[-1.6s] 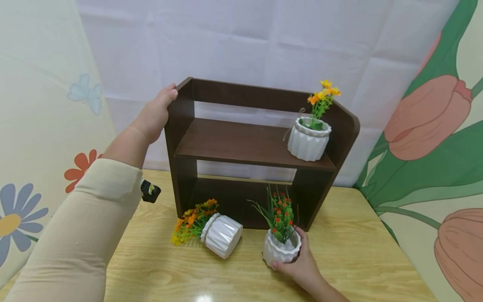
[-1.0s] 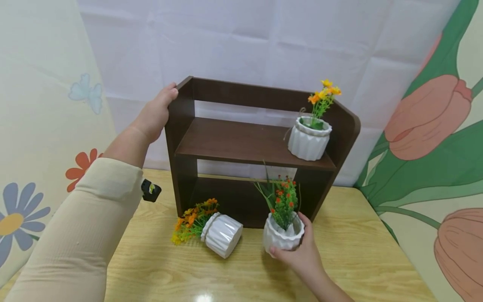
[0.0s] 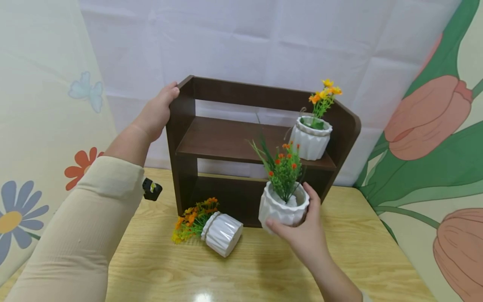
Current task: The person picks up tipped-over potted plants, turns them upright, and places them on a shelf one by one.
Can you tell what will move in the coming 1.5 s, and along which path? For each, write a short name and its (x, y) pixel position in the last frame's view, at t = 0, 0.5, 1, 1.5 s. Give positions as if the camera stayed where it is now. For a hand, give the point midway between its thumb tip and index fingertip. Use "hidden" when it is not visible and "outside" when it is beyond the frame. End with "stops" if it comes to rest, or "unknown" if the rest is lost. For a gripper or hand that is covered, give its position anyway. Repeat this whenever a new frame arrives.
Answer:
white pot with small red flowers and long grass: (283, 206) (282, 191) (278, 169) (272, 149)
right hand: (278, 201) (277, 185) (274, 162) (265, 142)

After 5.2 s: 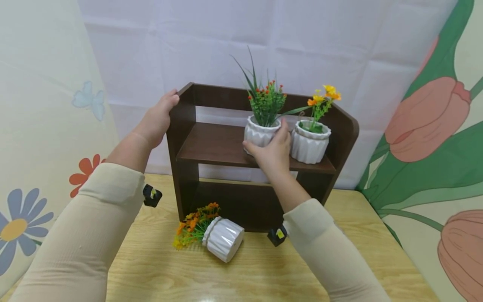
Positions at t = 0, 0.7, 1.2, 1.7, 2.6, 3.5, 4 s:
right hand: (256, 129) (258, 136) (254, 144) (246, 154) (235, 177) (224, 204) (217, 214)

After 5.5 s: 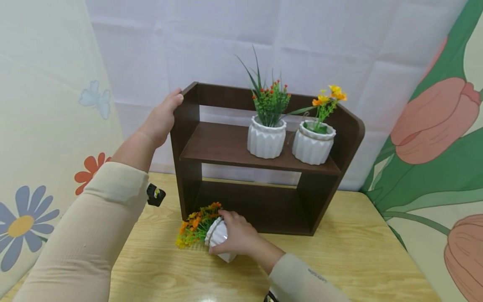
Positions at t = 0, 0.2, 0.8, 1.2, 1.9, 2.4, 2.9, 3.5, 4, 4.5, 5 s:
white pot with bushy yellow and orange flowers: (225, 238) (225, 238) (226, 238) (227, 239) (230, 240) (234, 241) (238, 242) (241, 245) (246, 247) (250, 250) (252, 252)
right hand: (206, 229) (206, 231) (207, 232) (209, 231) (218, 233) (222, 236) (228, 239) (234, 241) (239, 244) (243, 246) (245, 249)

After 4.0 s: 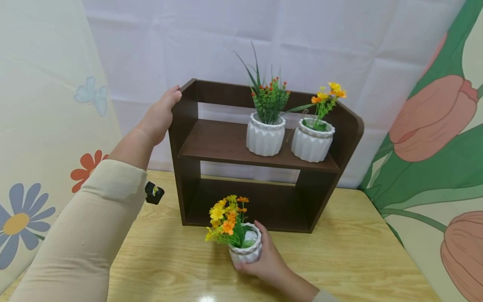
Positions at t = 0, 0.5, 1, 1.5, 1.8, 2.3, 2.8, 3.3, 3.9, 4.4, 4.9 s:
white pot with bushy yellow and orange flowers: (245, 245) (249, 248) (251, 250) (250, 251) (250, 251) (249, 250) (246, 239) (240, 219) (234, 185) (227, 159) (224, 141)
right hand: (238, 242) (242, 244) (243, 247) (244, 248) (243, 249) (241, 247) (237, 236) (231, 214) (224, 179) (219, 151) (216, 132)

